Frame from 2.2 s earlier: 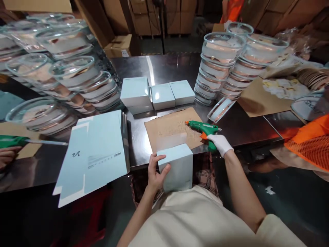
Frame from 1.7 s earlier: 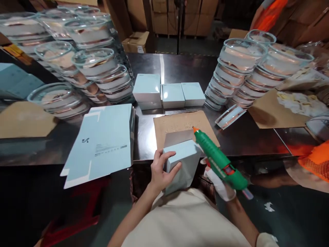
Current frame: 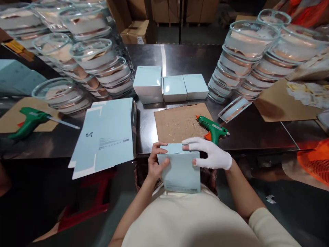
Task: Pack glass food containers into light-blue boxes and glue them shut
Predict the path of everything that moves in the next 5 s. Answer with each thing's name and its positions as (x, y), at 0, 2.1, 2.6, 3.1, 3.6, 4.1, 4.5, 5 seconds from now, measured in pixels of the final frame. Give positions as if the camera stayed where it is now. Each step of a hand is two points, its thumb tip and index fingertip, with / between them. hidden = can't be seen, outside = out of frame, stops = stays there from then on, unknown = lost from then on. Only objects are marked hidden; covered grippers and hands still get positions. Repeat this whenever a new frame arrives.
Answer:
green hot glue gun: (213, 128) (213, 128) (213, 128) (213, 128) (213, 130) (241, 126) (198, 157) (222, 139)
light-blue cardboard box: (180, 168) (191, 158) (187, 155) (181, 148) (180, 141) (183, 157) (184, 161) (181, 159)
round glass food container: (252, 38) (224, 97) (186, 153) hidden hidden hidden hidden hidden
left hand: (168, 159)/(165, 152) (170, 182)/(169, 141) (163, 168)/(164, 150) unknown
right hand: (193, 164)/(185, 152) (244, 69)/(219, 33) (214, 157)/(215, 126) (193, 143)/(198, 131) (212, 140)/(217, 141) (219, 142)/(222, 144) (193, 165)/(196, 163) (211, 146)/(214, 148)

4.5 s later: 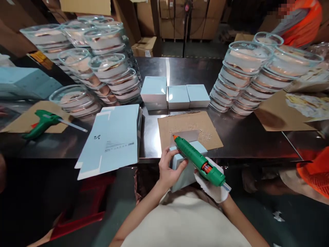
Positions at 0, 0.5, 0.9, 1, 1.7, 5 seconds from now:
green hot glue gun: (199, 161) (224, 145) (206, 128) (213, 134) stops
light-blue cardboard box: (186, 166) (184, 163) (185, 165) (187, 166) (180, 164) (179, 90)
light-blue cardboard box: (112, 139) (112, 139) (112, 139) (112, 139) (112, 139) (185, 163)
left hand: (185, 159)/(180, 153) (179, 157)/(174, 151) (177, 160)/(173, 154) (178, 161)/(173, 155) (165, 149)/(164, 148) unknown
right hand: (194, 170)/(198, 168) (212, 152)/(215, 155) (204, 136)/(206, 132) (196, 140)/(196, 135) (198, 163)/(198, 137) (208, 188)/(200, 156)

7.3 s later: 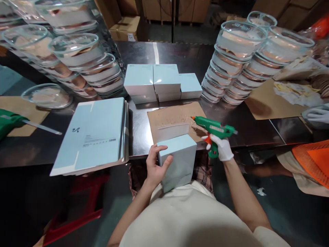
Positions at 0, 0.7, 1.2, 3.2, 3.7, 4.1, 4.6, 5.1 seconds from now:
green hot glue gun: (215, 130) (209, 124) stops
light-blue cardboard box: (177, 161) (178, 165) (161, 159) (243, 106) (186, 133) (175, 137) stops
round glass food container: hidden hidden (280, 56) hidden (185, 117) (172, 140) hidden hidden
left hand: (170, 155)/(166, 149) (163, 160)/(152, 146) (138, 161)/(131, 158) (233, 128)/(215, 102) (176, 150)/(161, 129) (172, 160)/(159, 133) (165, 155)/(156, 140) (170, 155)/(161, 145)
right hand: (209, 133)/(206, 138) (199, 155)/(185, 149) (206, 161)/(197, 152) unknown

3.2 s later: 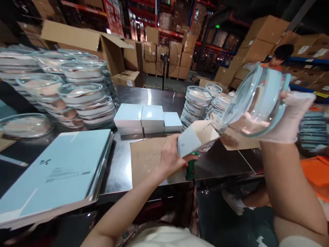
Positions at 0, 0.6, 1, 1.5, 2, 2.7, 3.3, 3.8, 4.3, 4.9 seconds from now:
green hot glue gun: (191, 165) (191, 165) (191, 165) (191, 165) (185, 153) (170, 184) (185, 163) (173, 152) stops
light-blue cardboard box: (198, 139) (161, 160) (150, 163) (149, 167) (151, 165) (156, 186) (153, 187) (156, 189) (149, 194) (179, 116)
round glass food container: (256, 102) (156, 146) (147, 167) hidden hidden hidden hidden hidden hidden hidden
left hand: (199, 156)/(184, 135) (150, 178)/(140, 158) (146, 190)/(138, 162) (138, 185)/(132, 168) (144, 185)/(137, 174) (154, 180)/(150, 175) (148, 181)/(145, 176) (147, 184)/(143, 179) (137, 183)/(139, 182) (124, 173)/(102, 154)
right hand: (262, 87)/(247, 85) (189, 159)/(170, 140) (166, 179)/(158, 168) (164, 159)/(170, 147) (187, 166)/(190, 165) (164, 194)/(169, 197) (180, 171)/(182, 175) (169, 160)/(171, 156) (160, 181)/(154, 177) (186, 123)/(185, 119)

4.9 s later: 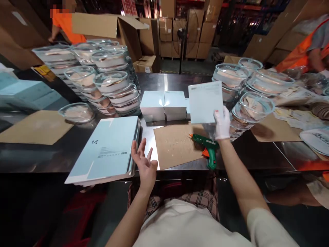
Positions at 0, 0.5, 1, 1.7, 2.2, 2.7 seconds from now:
light-blue cardboard box: (206, 103) (195, 100) stops
light-blue cardboard box: (106, 148) (106, 148) (122, 143) (164, 192) (176, 167) (181, 173)
left hand: (157, 159)/(136, 140) (106, 155)/(93, 150) (127, 138)/(110, 125) (162, 210)/(161, 177) unknown
right hand: (214, 111)/(211, 106) (204, 92)/(201, 102) (196, 152)/(195, 140) (185, 191)/(173, 200) (192, 181)/(195, 151) (194, 166)/(197, 161)

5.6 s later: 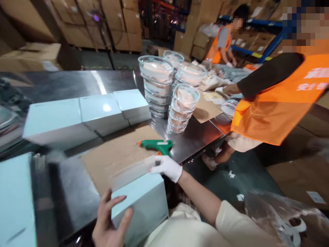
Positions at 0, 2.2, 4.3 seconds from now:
light-blue cardboard box: (140, 202) (207, 134) (129, 183)
round glass food container: (186, 98) hidden (122, 194)
left hand: (131, 200)/(123, 197) (197, 149)/(193, 128) (119, 220)/(101, 198)

